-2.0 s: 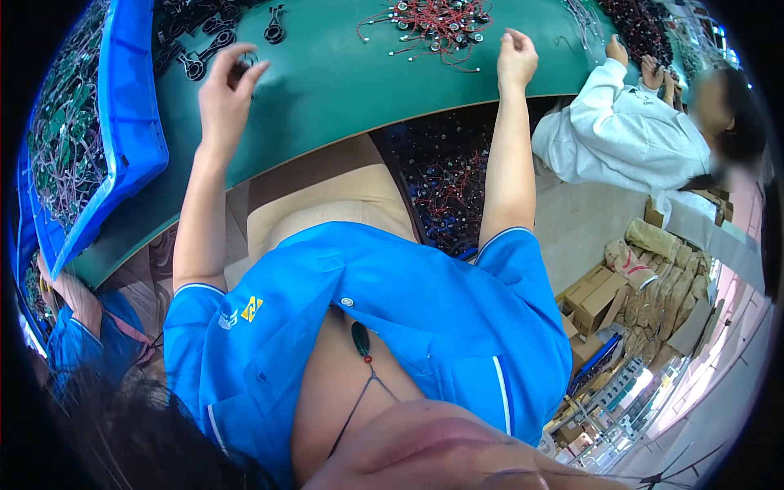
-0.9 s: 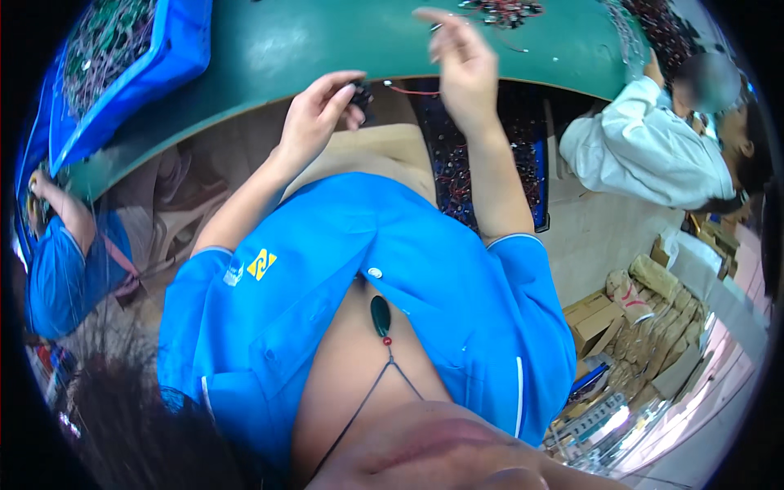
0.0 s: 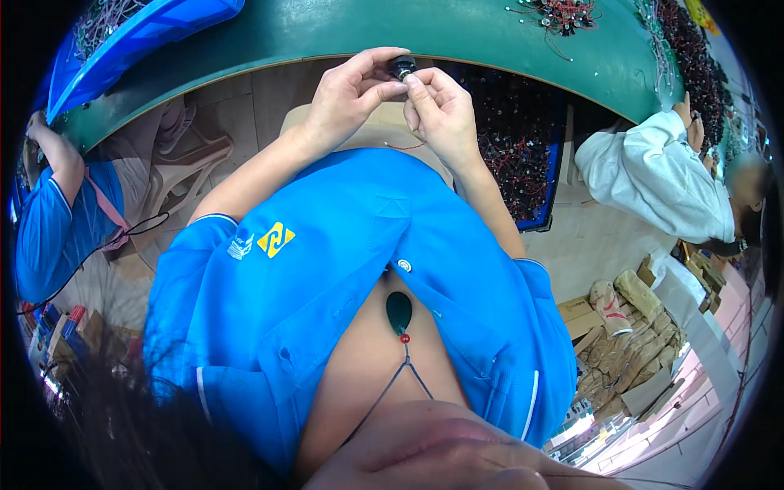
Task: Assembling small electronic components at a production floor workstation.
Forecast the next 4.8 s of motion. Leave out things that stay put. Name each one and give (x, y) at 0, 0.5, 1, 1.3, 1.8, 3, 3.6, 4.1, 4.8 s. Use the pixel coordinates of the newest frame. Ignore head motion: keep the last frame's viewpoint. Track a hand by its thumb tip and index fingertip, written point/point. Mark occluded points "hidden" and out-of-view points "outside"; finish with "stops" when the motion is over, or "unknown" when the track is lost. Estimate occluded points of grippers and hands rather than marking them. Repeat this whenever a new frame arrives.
black plastic housing: (402, 65) (398, 76) (481, 101) hidden hidden hidden hidden hidden hidden
small round component with red wires: (404, 73) (400, 82) (481, 105) hidden hidden hidden hidden hidden hidden
black plastic housing: hidden hidden hidden hidden outside (373, 85) (384, 93) (390, 96) (398, 61)
left hand: (392, 81)/(403, 56) (397, 89)/(402, 67) (404, 1)/outside outside outside (370, 86)/(384, 75) (377, 93)/(393, 81) (384, 96)/(399, 85) (392, 63)/(402, 52)
right hand: (409, 86)/(403, 95) (408, 96)/(407, 103) (481, 115)/(484, 120) (536, 129)/(539, 134) (557, 36)/(561, 37) (547, 51)/(554, 59) (579, 26)/(584, 32) (630, 33)/(631, 29) (420, 61)/(408, 42)

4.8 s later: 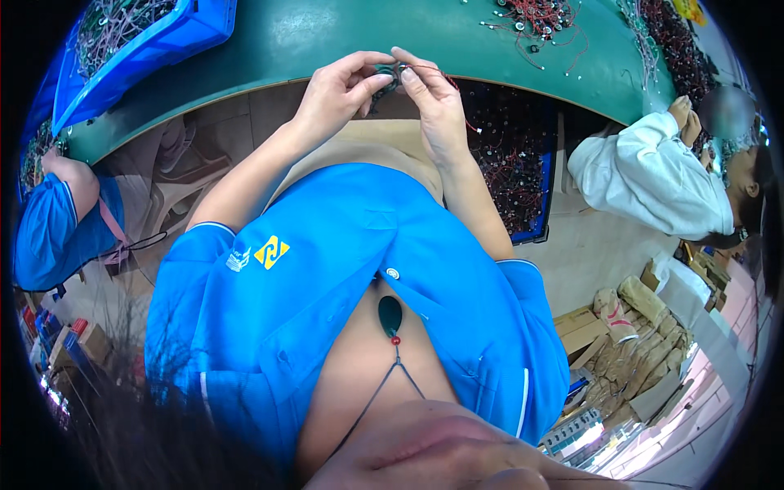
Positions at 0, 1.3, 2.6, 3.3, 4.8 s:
black plastic housing: (387, 78) (378, 83) (381, 82) (384, 81) (377, 101)
small round component with red wires: (402, 71) (400, 86) (384, 90) (388, 87) (379, 109)
left hand: (381, 80)/(391, 70) (372, 86)/(384, 74) (379, 94)/(387, 74) (383, 94)/(388, 78) (371, 101)/(379, 95)
right hand: (407, 77)/(396, 60) (404, 98)/(405, 100) (392, 106)/(392, 106) (397, 101)/(399, 103) (384, 121)/(382, 125)

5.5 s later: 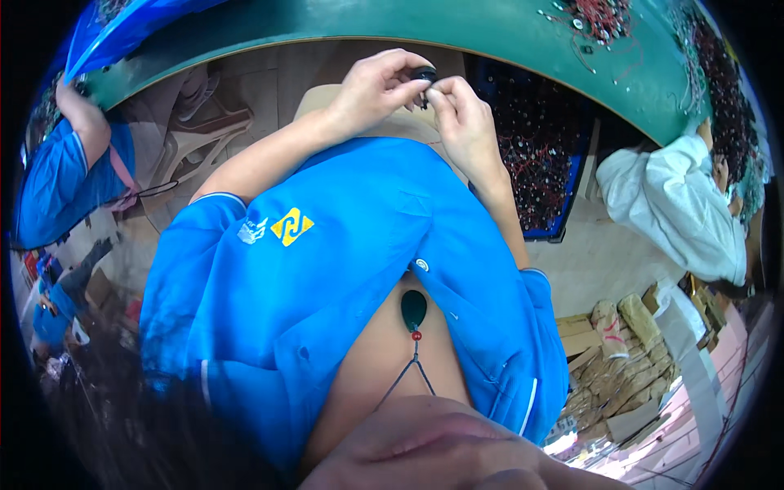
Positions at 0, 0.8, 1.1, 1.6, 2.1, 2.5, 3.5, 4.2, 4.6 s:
black plastic housing: hidden hidden outside outside (393, 32) (427, 36) (417, 43) (418, 55) (422, 56)
left hand: (422, 89)/(430, 74) outside outside outside (388, 27)/(402, 14) (418, 31)/(431, 22) (413, 50)/(421, 37) (405, 47)/(421, 40) (418, 65)/(428, 47)
right hand: (434, 98)/(436, 101) (552, 151)/(553, 154) (589, 88)/(589, 85) (608, 50)/(611, 41) (672, 54)/(663, 44) outside (427, 63)/(427, 65) (422, 73)/(424, 79) (426, 76)/(428, 80)

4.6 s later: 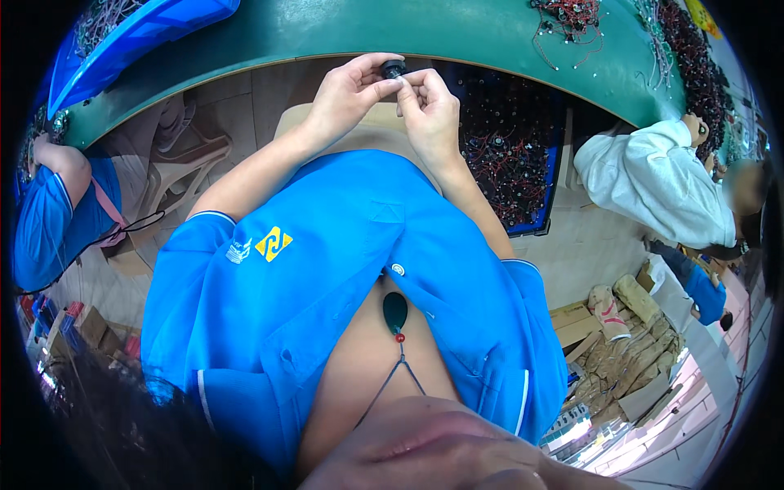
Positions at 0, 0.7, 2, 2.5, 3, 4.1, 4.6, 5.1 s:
left hand: (390, 78)/(398, 60) (399, 88)/(405, 72) outside outside outside outside outside outside
right hand: (399, 88)/(401, 91) (407, 100)/(411, 103) (547, 45)/(550, 48) unknown

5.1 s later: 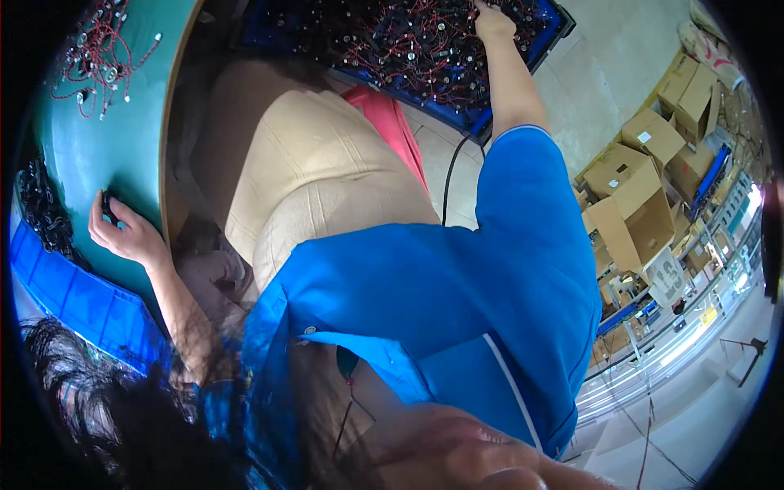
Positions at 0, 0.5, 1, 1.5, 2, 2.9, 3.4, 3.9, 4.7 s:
black plastic housing: (109, 206) (109, 202) (114, 200) (119, 190) (214, 231) (190, 243) (191, 239) (192, 234) hidden
small round component with red wires: hidden hidden hidden hidden (275, 216) (198, 240) (197, 239) (199, 235) hidden
left hand: (114, 199)/(102, 190) (111, 197)/(100, 189) (116, 189)/(104, 179) (119, 182)/(108, 173) (221, 236)/(204, 221) (189, 253)/(178, 232) (201, 246)/(180, 234) (201, 238)/(181, 229) (112, 196)/(97, 196)
right hand: (478, 17)/(477, 2) (466, 73)/(466, 61) (336, 34)/(339, 9) (336, 71)/(317, 40) (278, 216)/(268, 212) (208, 241)/(208, 239) (209, 240)/(212, 242) (211, 235)/(217, 231) (287, 95)/(295, 82)

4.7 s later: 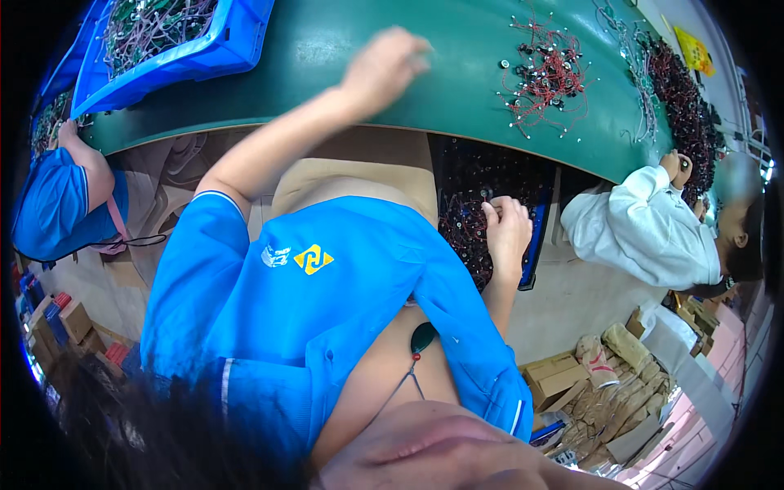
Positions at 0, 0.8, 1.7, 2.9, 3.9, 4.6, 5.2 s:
small round component with red wires: hidden (523, 50) (401, 116) hidden hidden hidden hidden
black plastic housing: hidden hidden hidden hidden hidden outside (369, 33)
left hand: (418, 63)/(422, 46) outside (391, 119)/(399, 103) (408, 124)/(416, 109) outside (349, 12)/outside (368, 44)/(368, 33)
right hand: (491, 202)/(496, 203) (518, 55)/(525, 64) (406, 130)/(409, 133) (511, 187)/(515, 186) (510, 116)/(517, 113) (496, 2)/outside (441, 8)/(442, 7)

